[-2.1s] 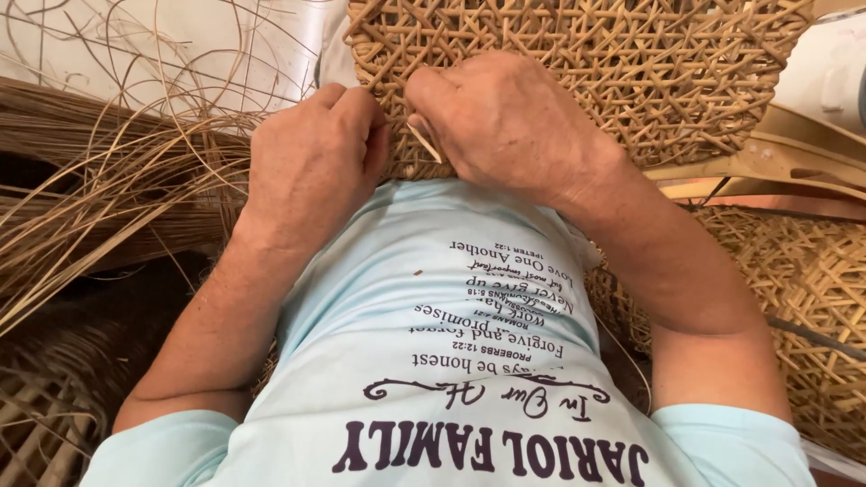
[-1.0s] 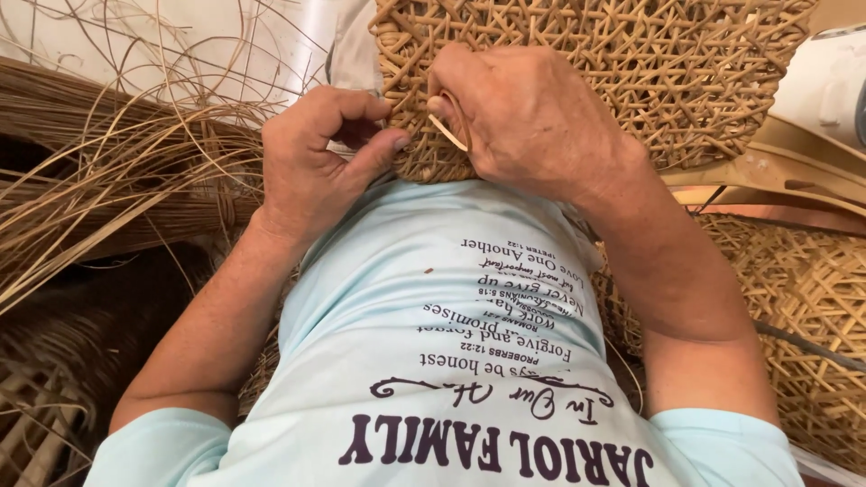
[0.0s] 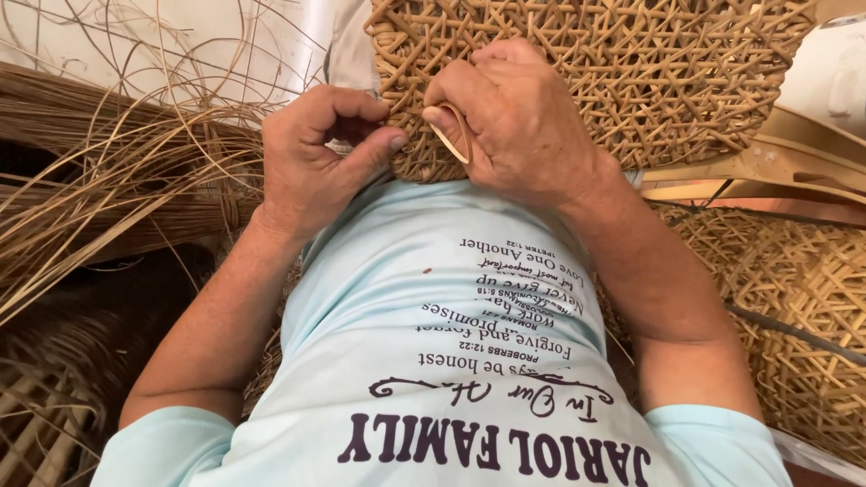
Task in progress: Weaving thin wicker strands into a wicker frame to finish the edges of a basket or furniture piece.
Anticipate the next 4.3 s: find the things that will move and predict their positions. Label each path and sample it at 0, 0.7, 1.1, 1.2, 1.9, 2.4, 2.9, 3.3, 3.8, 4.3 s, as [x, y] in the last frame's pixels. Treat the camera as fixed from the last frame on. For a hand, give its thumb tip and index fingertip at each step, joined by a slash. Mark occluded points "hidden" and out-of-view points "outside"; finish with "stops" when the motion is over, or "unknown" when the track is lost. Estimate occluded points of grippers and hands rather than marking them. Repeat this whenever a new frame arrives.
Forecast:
thin wicker strand: [460, 141] [492, 141] [491, 145] [489, 148] [442, 141] [466, 142] [461, 123] [480, 123] [464, 146] [471, 135]
left hand: [399, 138]/[380, 116] [398, 141]/[380, 113] [402, 138]/[392, 117] [402, 137]/[395, 119] [390, 120]/[377, 116] stops
right hand: [421, 109]/[441, 109] [468, 102]/[472, 99] [454, 113]/[462, 106] [452, 111]/[461, 104] [439, 112]/[451, 105] [423, 106]/[452, 109] [421, 92]/[445, 93] [443, 86]/[454, 86] [436, 137]/[445, 138] [444, 121]/[450, 122]

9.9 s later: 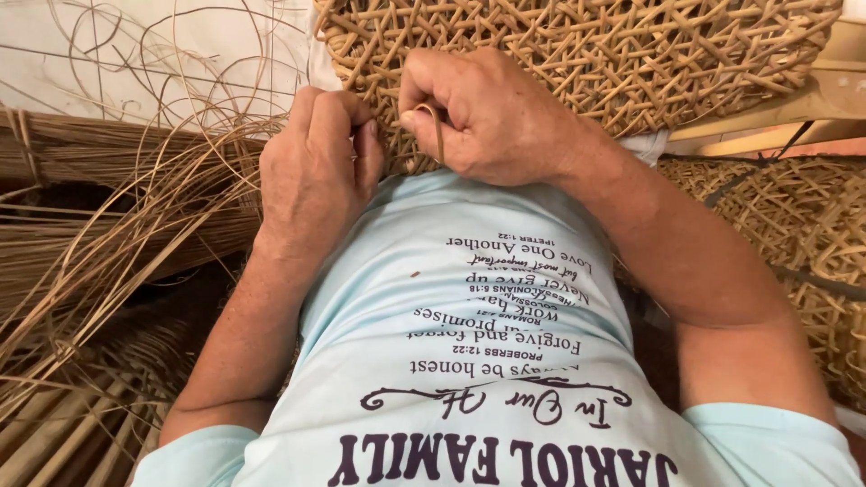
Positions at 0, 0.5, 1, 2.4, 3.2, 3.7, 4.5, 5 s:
thin wicker strand: [437, 127] [429, 107] [438, 157] [420, 159] [417, 156] [426, 157] [407, 158] [404, 150]
left hand: [366, 121]/[355, 112] [366, 121]/[356, 114] [371, 122]/[366, 90] [361, 130]/[361, 111] [359, 142]/[364, 118] [368, 133]/[362, 124] [369, 148]/[366, 113] [358, 118]/[349, 118]
right hand: [416, 120]/[426, 121] [407, 101]/[413, 104] [411, 137]/[401, 136] [416, 138]/[428, 151] [413, 133]/[422, 146] [405, 132]/[414, 144] [403, 125]/[414, 135] [395, 124]/[387, 128]

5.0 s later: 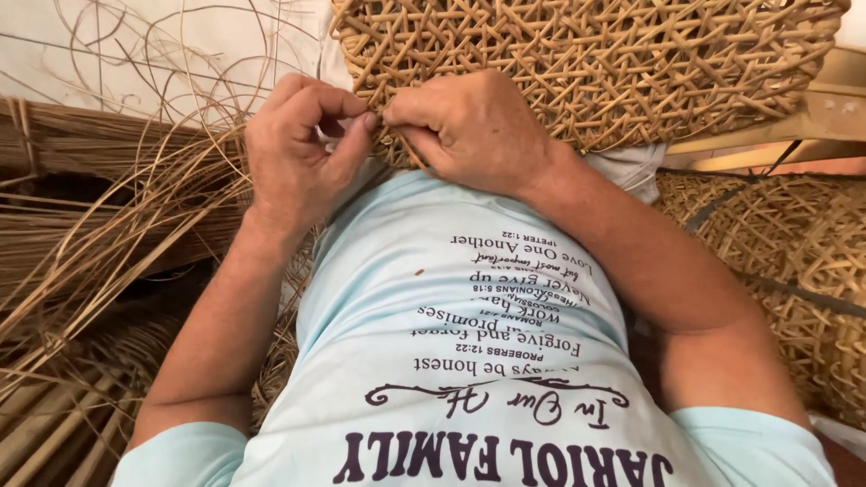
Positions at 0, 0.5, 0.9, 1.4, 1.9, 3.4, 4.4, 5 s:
woven wicker panel: [575, 51] [563, 43] [568, 47] [571, 45] [570, 48] [561, 45] [523, 49] [517, 45]
thin wicker strand: [410, 152] [432, 185] [434, 156] [434, 141] [437, 145] [313, 83] [294, 46] [285, 30]
left hand: [364, 117]/[355, 117] [358, 114]/[349, 113] [351, 111]/[345, 112] [360, 134]/[350, 120] [368, 140]/[352, 118] [192, 60]/[195, 45] [337, 101]/[332, 100] [337, 86]/[333, 88]
right hand: [402, 125]/[394, 129] [444, 156]/[386, 115] [384, 138]/[386, 122] [395, 125]/[391, 117] [399, 130]/[387, 122] [405, 120]/[382, 107] unknown

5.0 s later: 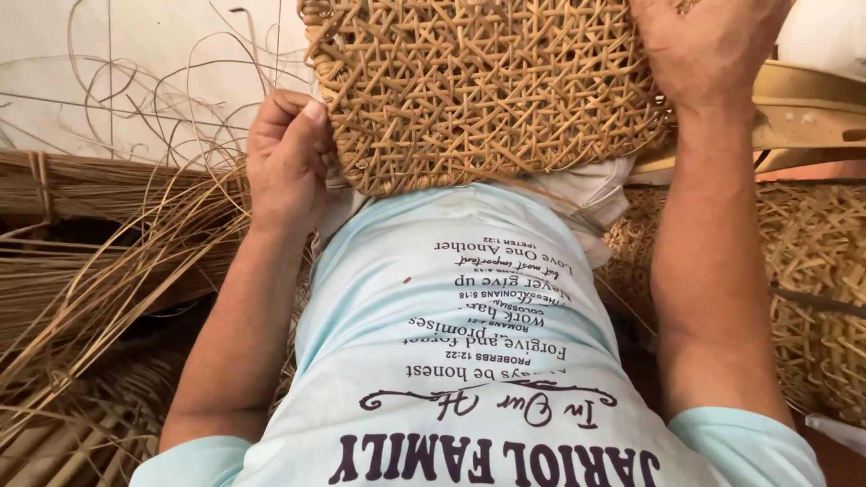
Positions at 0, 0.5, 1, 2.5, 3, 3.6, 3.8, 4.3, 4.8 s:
woven wicker panel: [487, 70] [526, 43] outside [555, 55] [510, 49] [498, 51] [498, 50] [506, 62] [504, 57]
thin wicker strand: [277, 68] [282, 50] [380, 18] [423, 175] [427, 162] [415, 171] [404, 161] [403, 124] [430, 143]
left hand: [326, 115]/[322, 117] [338, 110]/[335, 112] [472, 194]/[464, 189] [434, 159]/[440, 149] [427, 143]/[429, 135] [414, 154]/[415, 140] [413, 150]/[410, 137] [415, 131]/[409, 123] [430, 109]/[424, 106]

